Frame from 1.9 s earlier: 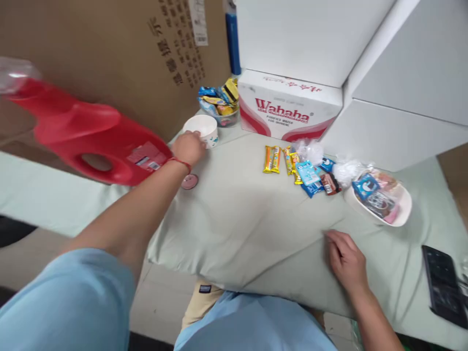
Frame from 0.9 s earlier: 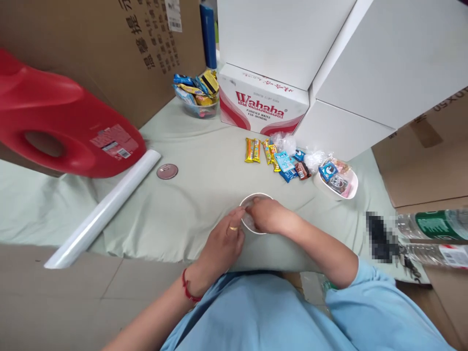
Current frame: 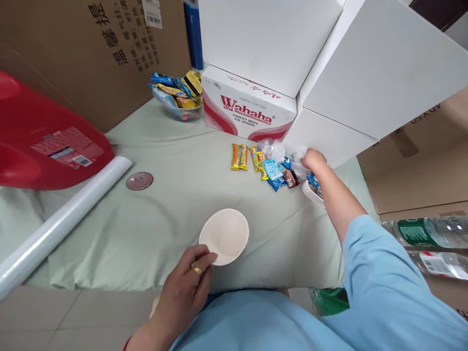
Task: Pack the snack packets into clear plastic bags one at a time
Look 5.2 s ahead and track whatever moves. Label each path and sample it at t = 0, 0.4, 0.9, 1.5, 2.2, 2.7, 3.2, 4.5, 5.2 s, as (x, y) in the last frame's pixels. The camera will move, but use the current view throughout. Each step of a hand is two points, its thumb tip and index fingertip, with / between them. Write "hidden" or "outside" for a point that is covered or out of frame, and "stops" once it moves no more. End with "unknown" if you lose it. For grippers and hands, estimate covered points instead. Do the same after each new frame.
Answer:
white paper bowl: (224, 236) (221, 235) (212, 242) (228, 251) (233, 267) (330, 233) hidden hidden hidden
crumpled clear plastic wad: (272, 149) (265, 146) (311, 133) (300, 161) (316, 154) stops
clear plastic bowl: (179, 103) (179, 103) (179, 103) (179, 103) (179, 103) (179, 103) (179, 103) (182, 126) (275, 165)
bunch of assorted snack packets: (178, 91) (178, 91) (178, 91) (178, 91) (178, 91) (178, 91) (178, 91) (179, 112) (273, 157)
left hand: (204, 263)/(216, 258) (201, 261)/(213, 257) (193, 269)/(205, 264) (207, 277)/(218, 272) (209, 292)/(222, 289) (202, 279)/(210, 270) (209, 268)/(215, 259) (188, 137)/(180, 132) (262, 162)/(247, 160)
right hand: (298, 154)/(305, 153) (267, 145)/(275, 143) (322, 130)/(319, 126) (302, 159)/(299, 154) (290, 249)/(284, 233) (341, 246)/(337, 250) unknown

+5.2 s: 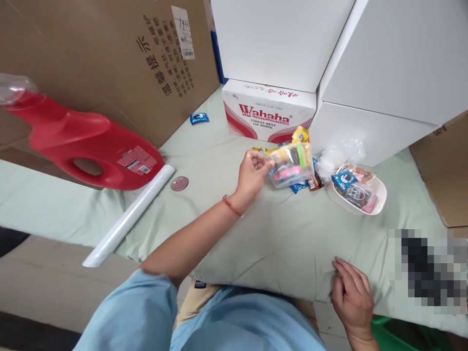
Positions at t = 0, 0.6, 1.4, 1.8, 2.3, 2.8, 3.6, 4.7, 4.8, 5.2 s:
clear plastic bowl: (290, 166) (258, 218) (246, 214) (251, 212) (250, 203) (277, 210) (284, 230) (284, 230) (284, 230) (289, 223)
dark blue cookie packet: (199, 118) (199, 118) (199, 118) (207, 116) (235, 146) (242, 163) stops
clear plastic wrap sheet: (357, 187) (357, 187) (357, 187) (357, 187) (357, 187) (357, 187) (368, 183) (273, 245) (238, 273) (200, 278)
left hand: (276, 164)/(260, 163) (233, 200)/(238, 199) (197, 142)/(198, 137) (210, 123)/(201, 112) (236, 153)/(231, 145) (211, 197)/(213, 181) (207, 240)/(210, 234) unknown
right hand: (339, 276)/(330, 263) (337, 271)/(329, 263) (272, 235)/(261, 234) (277, 232)/(267, 230) (271, 231)/(263, 226) (294, 242)/(287, 236) (373, 202)/(364, 198) (282, 250)/(284, 246) (250, 274)/(250, 271) (302, 253)/(291, 246)

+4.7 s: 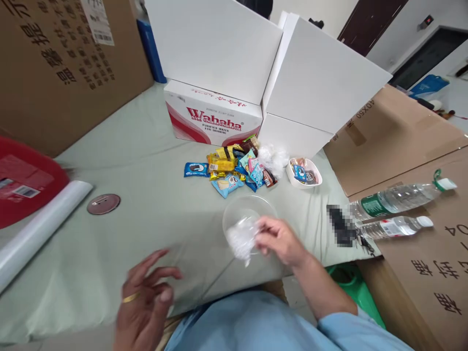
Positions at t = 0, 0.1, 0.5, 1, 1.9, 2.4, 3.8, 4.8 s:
clear plastic bowl: (250, 222) (250, 222) (252, 218) (99, 251) (94, 253) stops
clear plastic wrap sheet: (243, 238) (211, 277) (165, 306) (203, 299) (237, 245) (220, 243) (227, 245) (231, 242)
right hand: (251, 239)/(252, 237) (224, 273)/(223, 272) (268, 241)/(258, 239) (162, 251)/(137, 244) (240, 233)/(245, 238) (243, 230)/(241, 242) (231, 235)/(235, 240) (249, 231)/(251, 232)

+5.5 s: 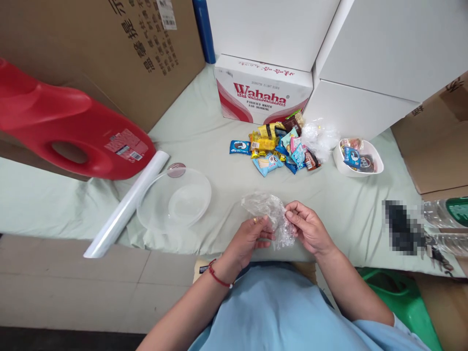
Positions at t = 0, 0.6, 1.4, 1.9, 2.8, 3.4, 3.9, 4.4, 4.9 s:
clear plastic wrap sheet: (269, 216) (274, 215) (267, 211) (266, 238) (260, 204) (268, 203) (275, 203) (277, 200) (265, 214)
left hand: (270, 215)/(270, 226) (242, 228)/(232, 236) (245, 228)/(248, 232) (243, 250)/(239, 260) (258, 210)/(250, 215) (240, 217)/(231, 214) (259, 206)/(259, 208) (255, 199)/(253, 196) (234, 211)/(225, 223)
right hand: (285, 212)/(286, 215) (306, 199)/(303, 200) (283, 193)/(282, 184) (269, 237)/(260, 229) (277, 210)/(281, 204) (298, 201)/(299, 201) (292, 205)/(291, 203) (294, 205)/(295, 205) (295, 204)/(298, 206)

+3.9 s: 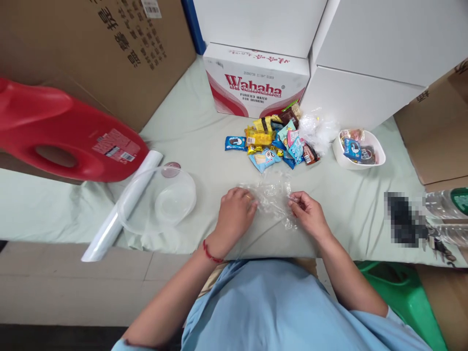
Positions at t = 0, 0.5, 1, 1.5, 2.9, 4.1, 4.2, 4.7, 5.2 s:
clear plastic wrap sheet: (272, 199) (274, 196) (262, 211) (270, 221) (267, 217) (264, 213) (265, 213) (263, 209) (264, 214)
left hand: (255, 203)/(255, 205) (252, 196)/(249, 192) (229, 210)/(221, 222) (243, 228)/(247, 226) (247, 217)/(248, 198) (246, 216)/(242, 195) (247, 216)/(242, 195) (250, 217)/(241, 195) (252, 226)/(241, 199)
right hand: (289, 201)/(289, 199) (291, 201)/(293, 200) (293, 199)/(296, 201) (288, 205)/(290, 205) (288, 193)/(287, 194) (286, 201)/(287, 183) (290, 201)/(290, 186) (306, 187)/(306, 180) (308, 212)/(306, 201)

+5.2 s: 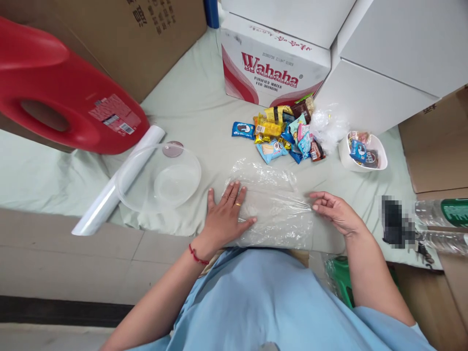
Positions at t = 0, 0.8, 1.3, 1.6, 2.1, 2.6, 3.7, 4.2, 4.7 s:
clear plastic wrap sheet: (271, 204) (268, 207) (266, 202) (266, 202) (259, 201) (263, 199) (267, 195) (264, 206) (264, 206)
light blue snack packet: (271, 149) (271, 149) (271, 149) (271, 149) (271, 149) (271, 149) (271, 149) (271, 149) (288, 147)
left hand: (253, 215)/(246, 188) (254, 231)/(249, 192) (248, 208)/(245, 187) (236, 199)/(240, 183) (209, 213)/(215, 221) (234, 220)/(230, 226) (251, 205)/(251, 198) (251, 197)/(248, 178) (251, 198)/(249, 180)
right hand: (313, 207)/(310, 197) (305, 170)/(309, 169) (306, 211)/(303, 197) (304, 213)/(298, 206) (256, 227)/(254, 231) (252, 205)/(251, 206) (252, 206)/(252, 208) (281, 161)/(272, 156) (285, 159)/(291, 144)

